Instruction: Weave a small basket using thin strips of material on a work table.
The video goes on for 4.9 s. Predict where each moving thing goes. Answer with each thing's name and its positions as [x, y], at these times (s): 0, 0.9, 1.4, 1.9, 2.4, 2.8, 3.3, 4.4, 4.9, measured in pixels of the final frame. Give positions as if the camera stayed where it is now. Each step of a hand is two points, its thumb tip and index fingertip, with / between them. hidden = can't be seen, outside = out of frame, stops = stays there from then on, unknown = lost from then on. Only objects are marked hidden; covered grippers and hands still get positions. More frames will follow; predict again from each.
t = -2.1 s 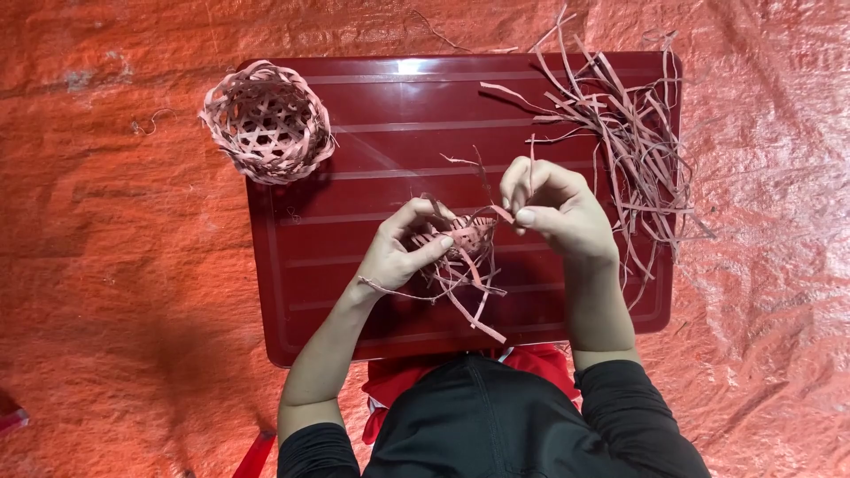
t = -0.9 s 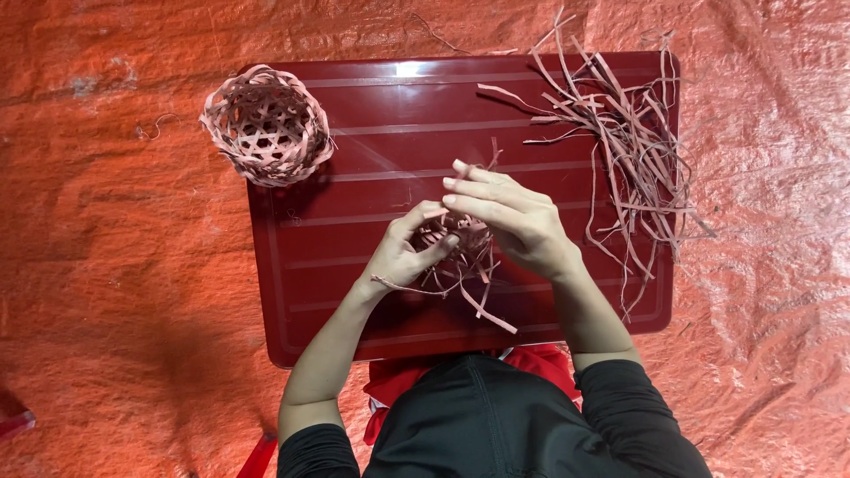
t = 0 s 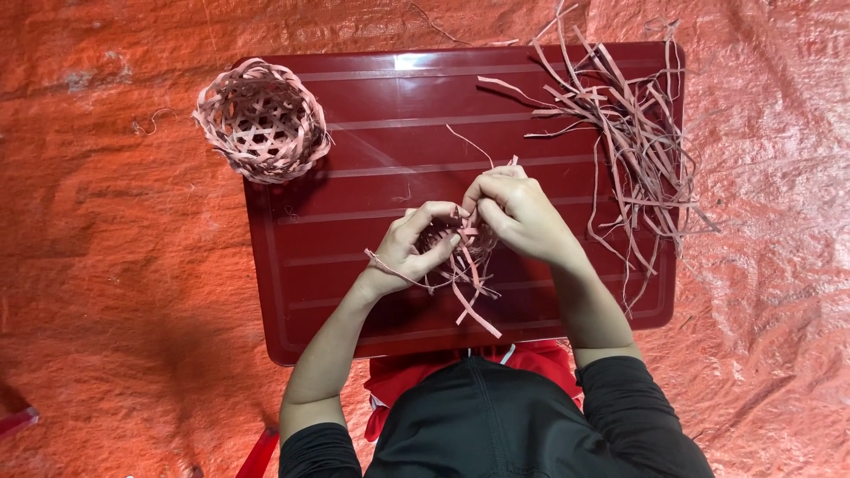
right hand: [480, 201]/[471, 216] [463, 234]/[469, 218] [458, 233]/[469, 216] [465, 245]/[472, 226] [477, 214]/[475, 203] [480, 210]/[485, 211] [476, 209]/[487, 206] [479, 196]/[487, 199] [482, 199]/[491, 203]

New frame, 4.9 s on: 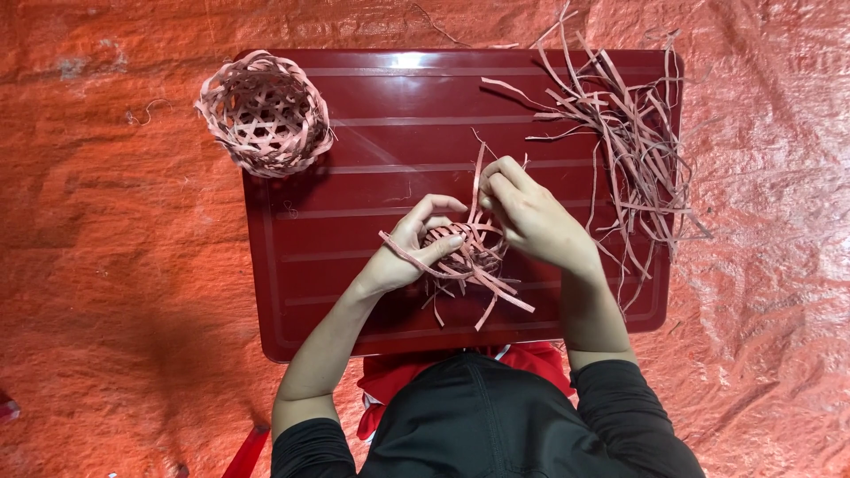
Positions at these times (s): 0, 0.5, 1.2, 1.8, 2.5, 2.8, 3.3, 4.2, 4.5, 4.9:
small partly woven pink basket: [462, 247] [461, 248] [409, 180] [418, 183] [425, 192] [423, 189] [404, 183] [453, 224] [459, 229] [452, 232]
left hand: [464, 237]/[464, 200] [464, 239]/[464, 200] [387, 193]/[373, 178] [403, 203]/[386, 183] [434, 225]/[406, 171] [419, 210]/[404, 169] [389, 203]/[358, 169] [436, 243]/[439, 217] [449, 253]/[454, 230] [455, 253]/[461, 236]
right hand: [483, 201]/[493, 205] [474, 213]/[488, 214] [474, 274]/[464, 273] [423, 205]/[426, 207] [438, 206]/[441, 209] [435, 211]/[440, 214] [416, 240]/[422, 249] [517, 247]/[500, 233] [494, 247]/[466, 236] [484, 238]/[468, 243]

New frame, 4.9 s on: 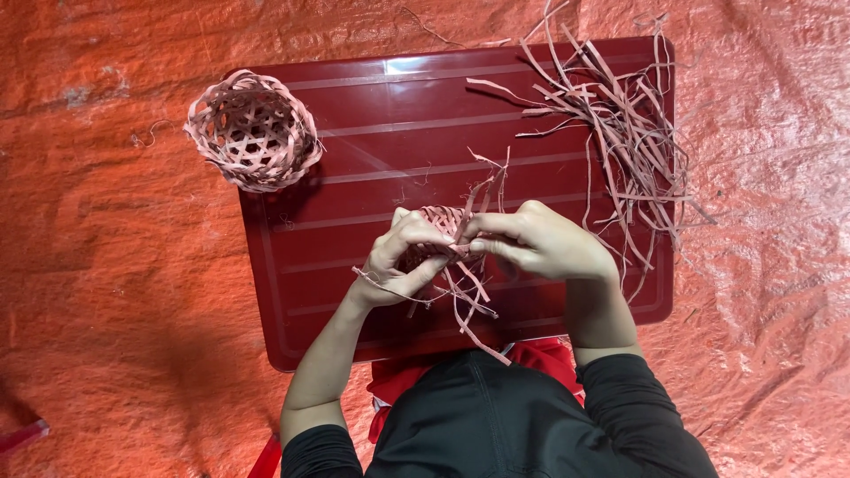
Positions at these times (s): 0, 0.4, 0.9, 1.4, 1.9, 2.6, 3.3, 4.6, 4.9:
small partly woven pink basket: [444, 236] [443, 236] [453, 236] [449, 244] [444, 239] [456, 244] [461, 246] [442, 231] [442, 239]
left hand: [448, 257]/[453, 240] [447, 259]/[451, 224] [449, 261]/[459, 223] [449, 262]/[452, 229] [445, 262]/[444, 230] [452, 272]/[448, 224] [458, 265]/[463, 246] [425, 227]/[435, 196] [438, 231]/[444, 210]
right hand: [477, 241]/[462, 246] [473, 234]/[467, 240] [481, 220]/[473, 227] [474, 239]/[460, 235] [469, 243]/[451, 240] [483, 224]/[471, 205] [467, 230]/[459, 218] [474, 247]/[460, 247] [472, 251]/[459, 254]

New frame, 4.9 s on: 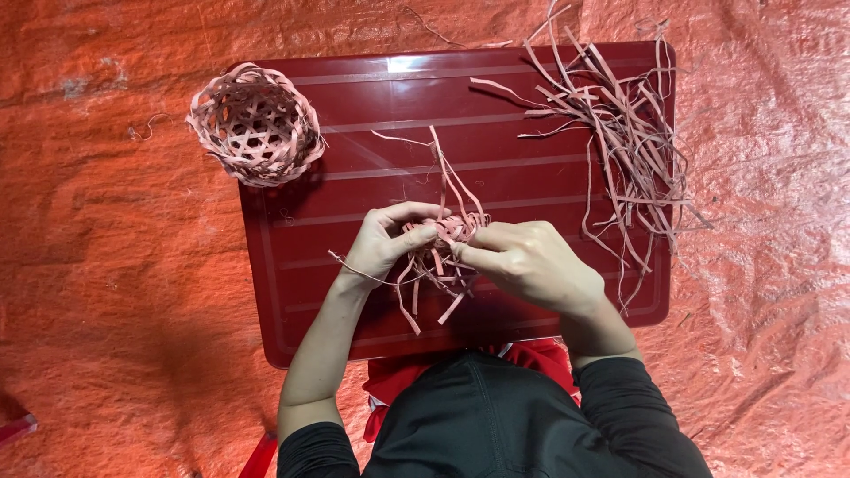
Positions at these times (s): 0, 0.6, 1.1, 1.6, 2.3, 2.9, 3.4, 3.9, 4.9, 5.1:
left hand: [441, 231]/[447, 210] [446, 237]/[441, 216] [453, 246]/[453, 222] [455, 248]/[455, 224] [455, 239]/[456, 221] [448, 236]/[451, 216] stops
right hand: [474, 252]/[462, 255] [486, 223]/[469, 215] [465, 213]/[455, 170] [469, 213]/[450, 196] [482, 207]/[467, 206] [483, 214]/[473, 217] [465, 241]/[466, 217] [451, 243]/[473, 219] [456, 247]/[461, 222] [474, 214]/[471, 205]

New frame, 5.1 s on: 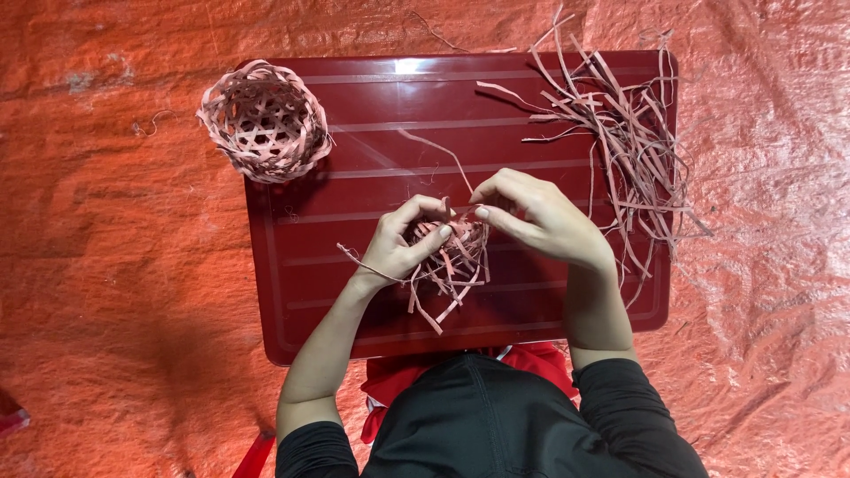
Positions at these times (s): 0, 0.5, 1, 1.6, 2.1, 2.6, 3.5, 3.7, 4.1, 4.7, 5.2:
small partly woven pink basket: [448, 246] [449, 247] [448, 239] [442, 232] [451, 231] [452, 233] [455, 235] [460, 237] [462, 237] [461, 236] [457, 233]
left hand: [448, 229]/[451, 213] [452, 231]/[455, 217] [443, 227]/[445, 212] [430, 222]/[433, 206] [435, 222]/[438, 208] [435, 221]/[438, 207] [439, 226]/[442, 213] [442, 230]/[445, 219] [441, 228]/[452, 216] [439, 224]/[452, 213] [439, 220]/[452, 204]
right hand: [478, 212]/[475, 203] [482, 215]/[467, 213] [479, 227]/[454, 203] [466, 230]/[447, 199] [473, 223]/[451, 201] [472, 221]/[449, 214] [474, 226]/[459, 216] [473, 229]/[467, 229] [467, 228]/[464, 230] [468, 216]/[460, 217] [469, 224]/[463, 215]

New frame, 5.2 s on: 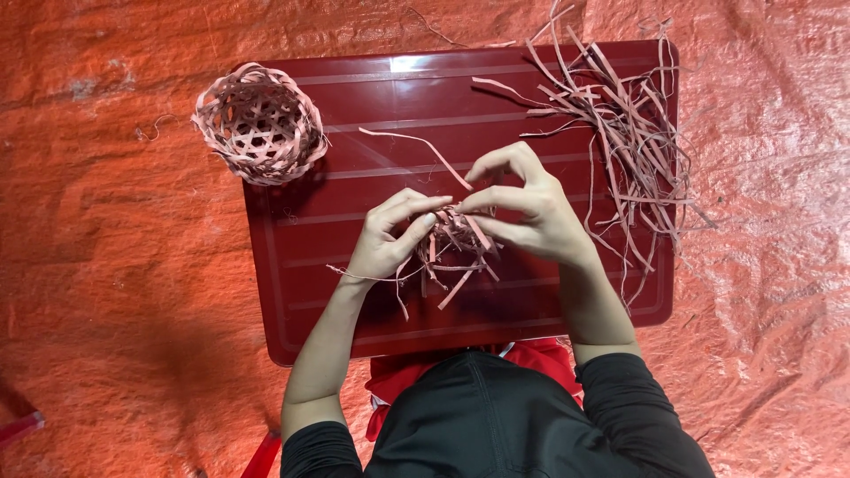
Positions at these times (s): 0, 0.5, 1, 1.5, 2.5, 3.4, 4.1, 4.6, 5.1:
small partly woven pink basket: [453, 228] [438, 224] [439, 225] [436, 229] [460, 247] [450, 240] [454, 235] [449, 234] [446, 234]
left hand: [435, 216]/[448, 199] [422, 201]/[435, 183] [434, 213]/[437, 203] [442, 224]/[442, 216] [465, 252]/[464, 245] [451, 237]/[450, 229] [449, 231]/[450, 227] [447, 225]/[450, 220] [445, 223]/[444, 221]
right hand: [465, 219]/[458, 210] [466, 227]/[462, 232] [465, 229]/[452, 224] [453, 243]/[453, 222] [480, 173]/[486, 128] [488, 197]/[478, 211] [462, 244]/[458, 209] [452, 234]/[464, 207] [445, 231]/[464, 212]

